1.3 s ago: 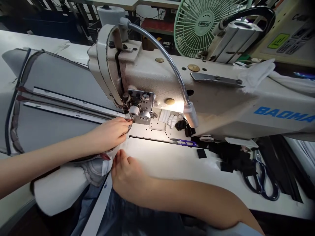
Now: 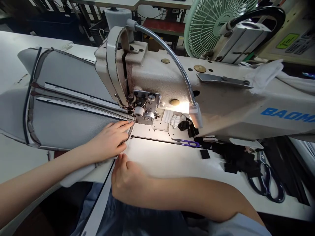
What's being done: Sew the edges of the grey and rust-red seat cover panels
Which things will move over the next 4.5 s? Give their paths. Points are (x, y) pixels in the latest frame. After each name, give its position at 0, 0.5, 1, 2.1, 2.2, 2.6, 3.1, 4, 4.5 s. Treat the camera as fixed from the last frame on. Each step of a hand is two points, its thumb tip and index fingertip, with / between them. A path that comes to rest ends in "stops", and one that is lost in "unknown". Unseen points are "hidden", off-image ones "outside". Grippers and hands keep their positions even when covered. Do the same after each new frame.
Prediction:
grey and rust-red seat cover: (71, 108) (73, 107) (73, 101) (57, 94) (58, 93) (61, 97) (61, 89) (53, 98) (49, 102)
long white plastic strip with black edge: (102, 199) (107, 193) (112, 186) (112, 192) (110, 194) (108, 191) (114, 178) (114, 186) hidden
left hand: (124, 142)/(119, 146) (128, 137)/(128, 138) (133, 125)/(133, 128) (126, 137)/(121, 131) (122, 132)/(120, 132) (117, 130)/(121, 133) (123, 123)/(124, 125) unknown
right hand: (116, 174)/(113, 163) (120, 168)/(117, 157) (127, 152)/(126, 149) (96, 159)/(101, 153) (100, 166)/(97, 158) (123, 164)/(119, 152) (127, 148)/(123, 139) (120, 147)/(115, 141) unknown

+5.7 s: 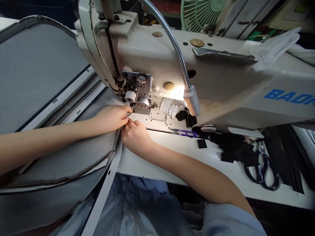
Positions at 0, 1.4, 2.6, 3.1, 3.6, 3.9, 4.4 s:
grey and rust-red seat cover: (57, 111) (61, 125) hidden hidden (95, 117) (64, 118) (64, 117)
long white plastic strip with black edge: (112, 167) (104, 191) hidden hidden hidden hidden hidden
left hand: (127, 118)/(130, 115) (110, 148)/(122, 132) unknown
right hand: (125, 131)/(124, 129) (112, 180)/(110, 168) unknown

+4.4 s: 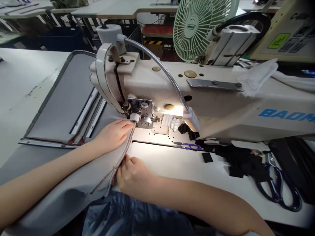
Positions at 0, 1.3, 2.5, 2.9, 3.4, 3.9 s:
grey and rust-red seat cover: (71, 138) (76, 136) (73, 129) (72, 126) (72, 125) (71, 123)
left hand: (124, 131)/(133, 128) (127, 142)/(131, 128) (112, 168)/(120, 153) (116, 158)/(119, 157) (119, 154)/(126, 149) (117, 151)/(125, 148)
right hand: (122, 170)/(123, 169) (125, 163)/(126, 164) (111, 158)/(115, 167) (115, 162)/(116, 171) (133, 161)/(129, 155) (135, 155)/(130, 149)

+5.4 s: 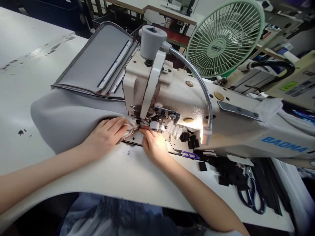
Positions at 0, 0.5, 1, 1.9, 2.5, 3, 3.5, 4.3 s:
grey and rust-red seat cover: (86, 95) (81, 97) (81, 98) (80, 98) (92, 102) (81, 97) stops
small white fabric tab: hidden hidden hidden (179, 135) (159, 137) (141, 138) (138, 137) (135, 140)
left hand: (125, 134)/(129, 127) (133, 140)/(131, 143) (126, 138)/(134, 135) (127, 139)/(135, 137) (128, 142)/(135, 137) (127, 138)/(135, 135) (128, 134)/(134, 131) (127, 137)/(135, 134)
right hand: (145, 137)/(139, 130) (140, 141)/(135, 134) (146, 139)/(141, 133) (184, 139)/(178, 137) (158, 141)/(154, 141) (143, 141)/(141, 141) (141, 138)/(140, 134) (136, 141)/(139, 132)

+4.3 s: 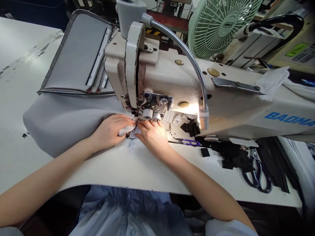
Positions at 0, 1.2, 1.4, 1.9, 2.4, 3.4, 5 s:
grey and rust-red seat cover: (74, 93) (76, 94) (74, 93) (75, 93) (75, 93) (76, 86) (50, 79)
small white fabric tab: (135, 132) (136, 132) (139, 129) (135, 127) (134, 131) (133, 122) hidden
left hand: (126, 130)/(134, 126) (124, 132)/(134, 131) (122, 133)/(136, 131) (120, 132)/(132, 132) (122, 132)/(133, 128) (124, 127)/(131, 118) outside
right hand: (136, 134)/(138, 125) (137, 132)/(138, 125) (144, 131)/(144, 131) (138, 132)/(135, 128) (139, 131)/(134, 127) (141, 130)/(138, 123) unknown

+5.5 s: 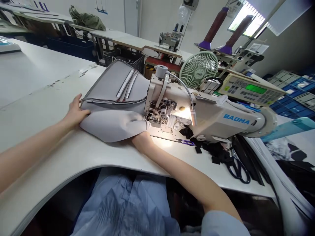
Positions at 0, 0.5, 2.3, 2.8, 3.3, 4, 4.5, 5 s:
grey and rust-red seat cover: (116, 104) (115, 100) (142, 127) (132, 113) (121, 98) (116, 100) stops
left hand: (94, 106)/(86, 91) (139, 133)/(148, 128) unknown

